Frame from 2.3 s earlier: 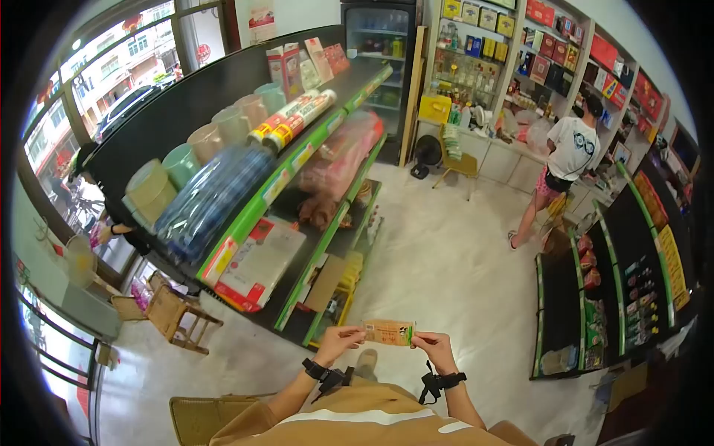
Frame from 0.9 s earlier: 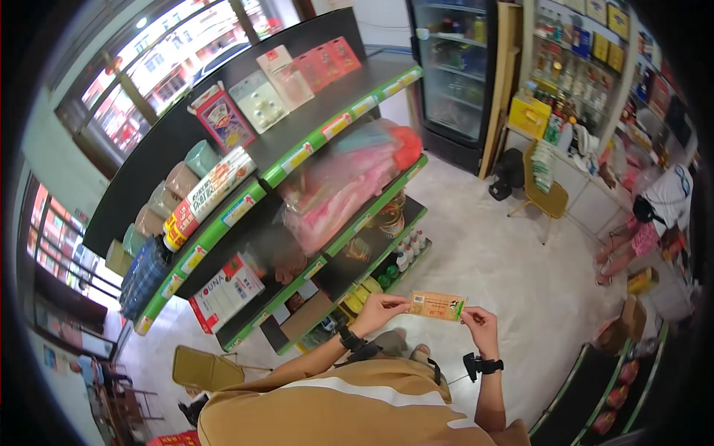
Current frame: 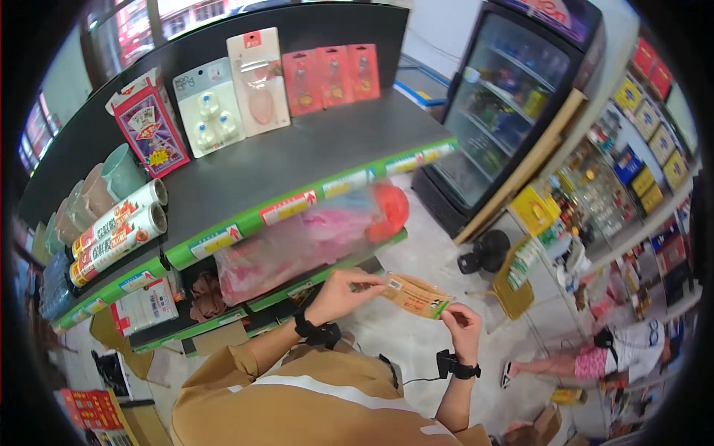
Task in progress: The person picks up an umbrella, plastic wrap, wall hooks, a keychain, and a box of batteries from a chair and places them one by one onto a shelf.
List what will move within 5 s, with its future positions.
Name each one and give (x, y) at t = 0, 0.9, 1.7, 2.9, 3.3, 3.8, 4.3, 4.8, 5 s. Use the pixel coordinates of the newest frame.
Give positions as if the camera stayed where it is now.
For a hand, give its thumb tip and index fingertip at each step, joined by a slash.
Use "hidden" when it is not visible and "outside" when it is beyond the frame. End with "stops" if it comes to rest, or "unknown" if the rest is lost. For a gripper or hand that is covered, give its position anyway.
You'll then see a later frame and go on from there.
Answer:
tan toothpick packet with green end: (416, 297) (425, 106) (397, 116) (410, 118) (408, 116) (407, 115) (407, 115) hidden hidden
left hand: (381, 290)/(380, 282) (407, 109)/(401, 109) (378, 116)/(371, 124) (401, 94)/(381, 106) (405, 94)/(388, 105) (469, 164)/(455, 159) (345, 370)/(339, 365) outside outside
right hand: (442, 314)/(443, 310) (459, 108)/(452, 107) (429, 111)/(421, 111) (442, 130)/(428, 108) (440, 127)/(423, 106) (449, 179)/(447, 182) (356, 332)/(351, 331) (325, 440)/(322, 440) outside

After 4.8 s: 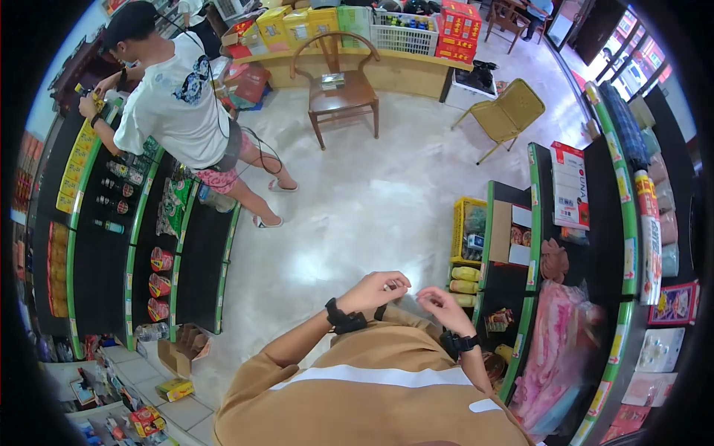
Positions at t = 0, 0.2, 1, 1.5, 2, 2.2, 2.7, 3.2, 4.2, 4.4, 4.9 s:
gray and yellow battery box: (332, 79) (332, 79) (332, 79) (332, 79) (332, 79) (332, 79) (332, 79) (333, 79) (338, 37) (345, 35) (376, 55)
left hand: (405, 290)/(408, 288) (399, 262)/(402, 260) (351, 117)/(353, 119) (322, 63)/(326, 65) (325, 45)/(329, 47) (318, 53)/(322, 56) (318, 69)/(318, 74) (327, 77)/(324, 81) (322, 42)/(325, 40) (328, 38)/(331, 34) (357, 51)/(367, 48)
right hand: (421, 302)/(419, 296) (408, 278)/(406, 275) (374, 119)/(366, 118) (327, 61)/(322, 62) (358, 42)/(356, 43) (354, 44)/(352, 47) (344, 67)/(346, 70) (338, 79)/(340, 80) (343, 39)/(350, 34) (350, 39)/(359, 33) (371, 60)/(384, 59)

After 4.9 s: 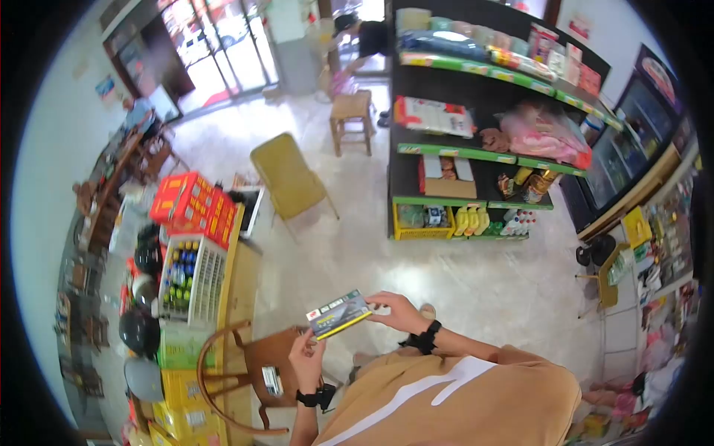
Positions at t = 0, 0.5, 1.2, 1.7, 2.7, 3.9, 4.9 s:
gray and yellow battery box: (339, 314) (492, 223) (556, 198) (574, 127) (567, 84) stops
left hand: (323, 344)/(313, 330) (473, 237)/(470, 220) (541, 198)/(541, 186) (563, 138)/(561, 120) (575, 90)/(564, 79) (574, 95)/(563, 84) (561, 168)/(555, 165)
right hand: (370, 319)/(363, 301) (514, 242)/(518, 226) (567, 217)/(575, 207) (588, 143)/(590, 135) (585, 92)/(581, 87) (583, 91)/(579, 86) (571, 168)/(563, 167)

